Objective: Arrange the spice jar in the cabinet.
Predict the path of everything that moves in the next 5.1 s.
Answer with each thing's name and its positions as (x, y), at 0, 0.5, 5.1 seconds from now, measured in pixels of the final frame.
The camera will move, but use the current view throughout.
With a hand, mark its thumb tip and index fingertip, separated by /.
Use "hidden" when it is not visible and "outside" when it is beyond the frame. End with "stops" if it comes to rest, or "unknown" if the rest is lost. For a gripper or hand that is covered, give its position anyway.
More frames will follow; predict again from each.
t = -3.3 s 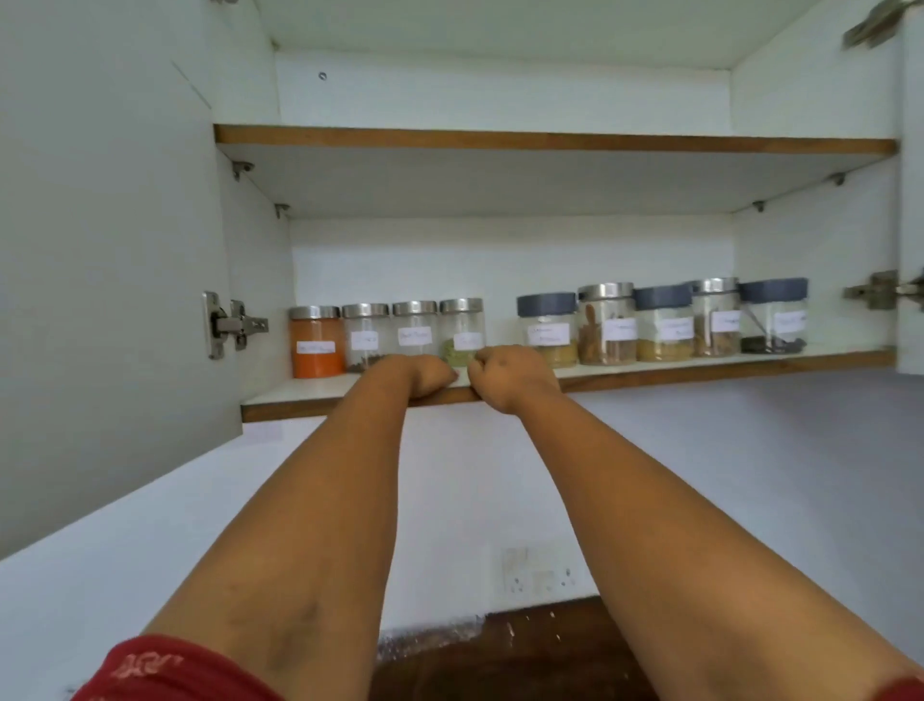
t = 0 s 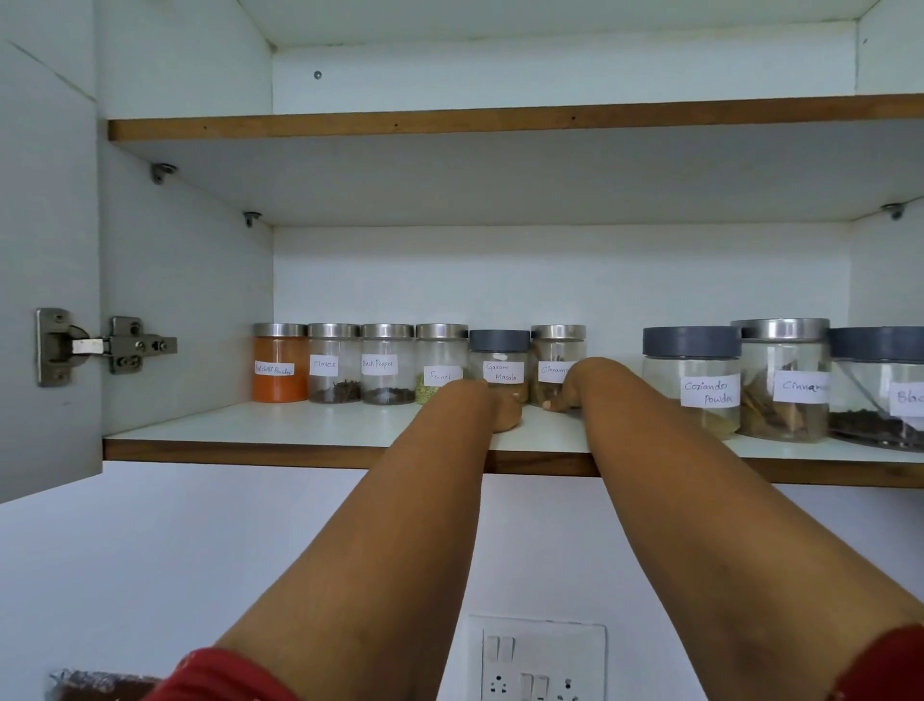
steel-lidded cinnamon jar: (783, 379) (783, 379) (717, 370)
left hand: (507, 408)/(503, 393) (508, 417)/(496, 422) (663, 413)/(639, 403)
right hand: (542, 415)/(567, 389) (556, 416)/(551, 414) (715, 411)/(705, 390)

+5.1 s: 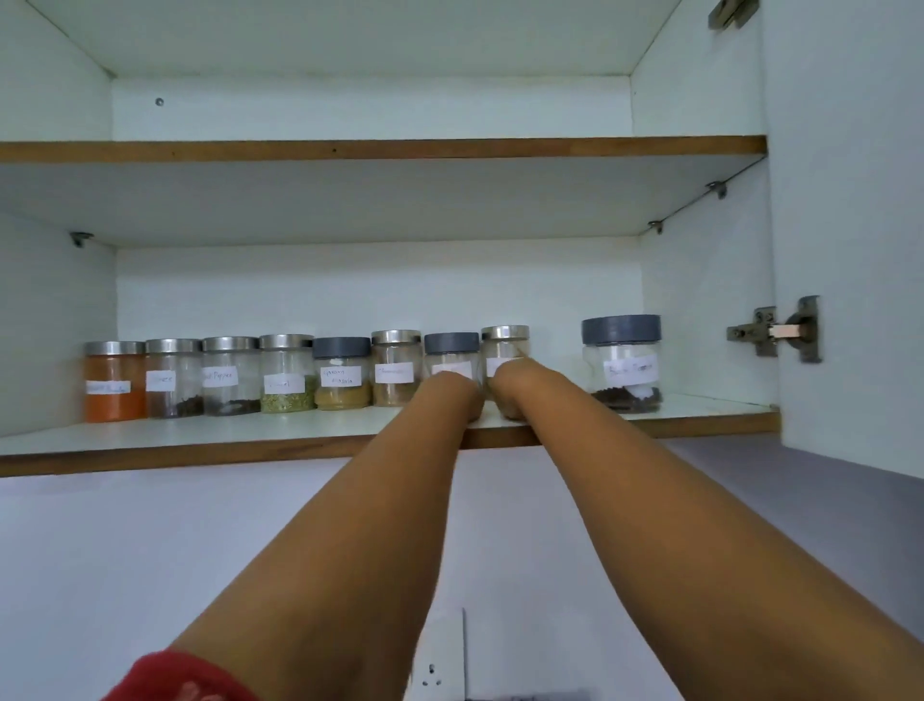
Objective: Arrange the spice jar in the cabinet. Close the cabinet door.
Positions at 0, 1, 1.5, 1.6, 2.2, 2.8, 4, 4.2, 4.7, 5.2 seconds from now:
grey-lidded black pepper jar: (622, 363) (579, 363) (570, 361) (564, 362) stops
wooden cabinet door with white marks: (852, 231) (852, 231) (852, 231) (852, 231) (852, 231) (852, 231) (852, 231) (852, 231) outside outside
left hand: (469, 402)/(458, 396) (565, 406)/(532, 410) (560, 401)/(540, 398) (559, 402)/(541, 394) (563, 405)/(541, 398) (550, 386)/(524, 391) outside/(683, 659) unknown
right hand: (500, 396)/(502, 380) (562, 396)/(592, 386) (555, 393)/(594, 376) (556, 399)/(586, 383) (555, 400)/(581, 389) (567, 395)/(582, 395) outside unknown

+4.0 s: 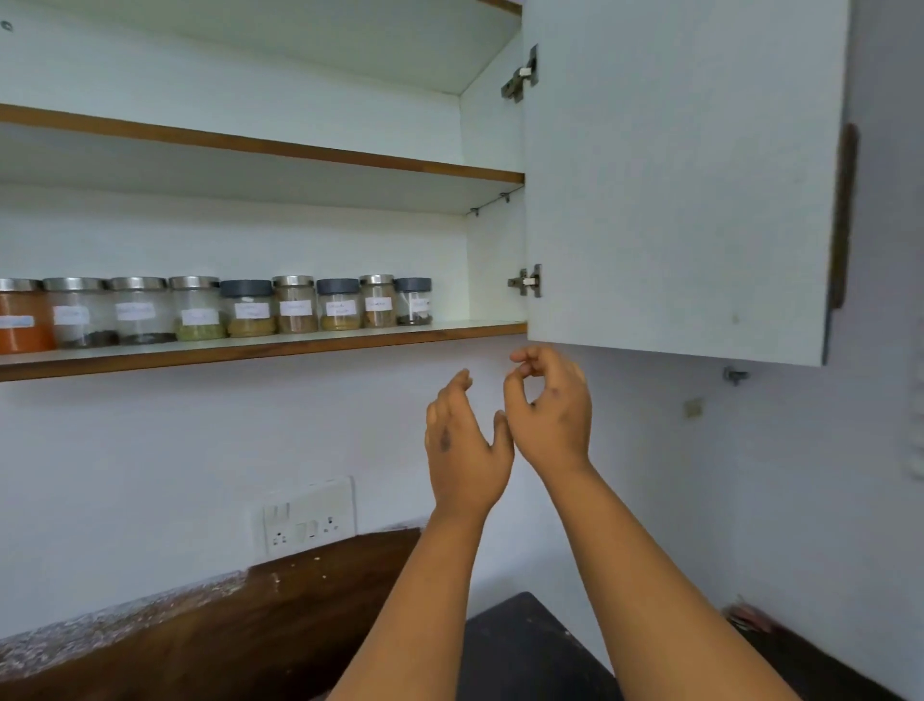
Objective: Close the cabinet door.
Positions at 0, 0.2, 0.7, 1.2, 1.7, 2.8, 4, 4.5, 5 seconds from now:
wooden cabinet door with white marks: (679, 173) (679, 173) (714, 133) (719, 104) (597, 121) (384, 157) (399, 159) stops
left hand: (501, 410)/(466, 370) (605, 391)/(558, 344) (833, 286)/(778, 252) (747, 294)/(715, 253) (545, 314)/(523, 287) (298, 338)/(310, 338) outside unknown
right hand: (517, 369)/(513, 358) (606, 330)/(611, 318) (815, 288)/(872, 247) (769, 268)/(752, 274) (557, 273)/(555, 245) (310, 318)/(309, 260) outside unknown

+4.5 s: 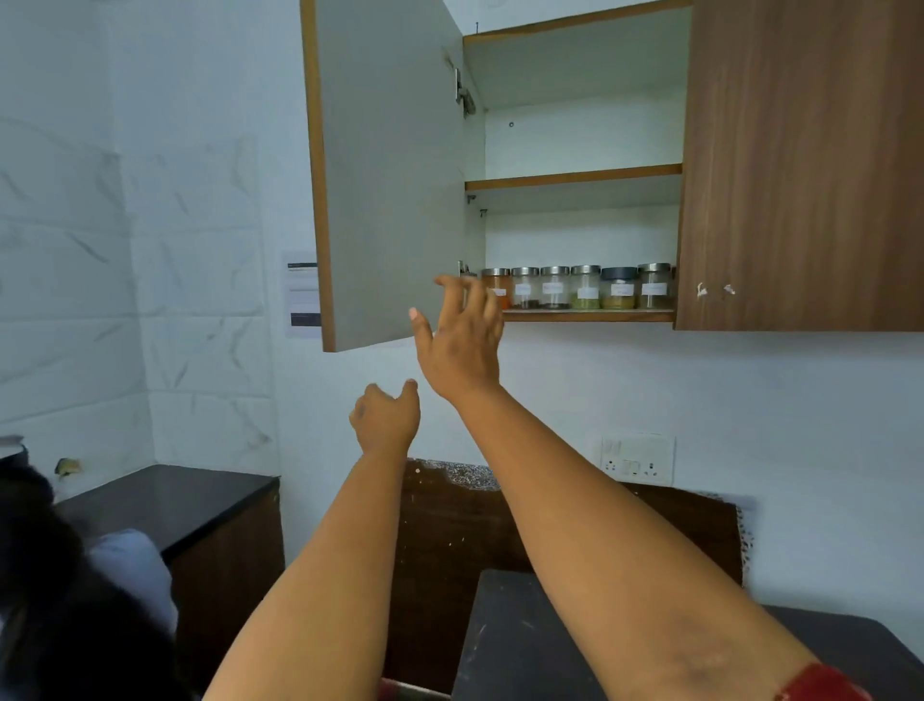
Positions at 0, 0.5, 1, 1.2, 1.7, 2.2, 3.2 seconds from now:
plain wooden cabinet door: (387, 166) (418, 173) (510, 166) (530, 168) (552, 173) (551, 180) (557, 206)
left hand: (405, 379)/(369, 384) (332, 341)/(361, 339) (515, 341)/(501, 315) (590, 336)/(566, 287) (678, 342)/(656, 298) (660, 329)/(666, 294) (659, 327)/(659, 293)
right hand: (418, 309)/(441, 283) (347, 297)/(397, 274) (504, 299)/(533, 263) (569, 298)/(600, 248) (664, 303)/(683, 264) (675, 310)/(696, 276) (673, 335)/(674, 295)

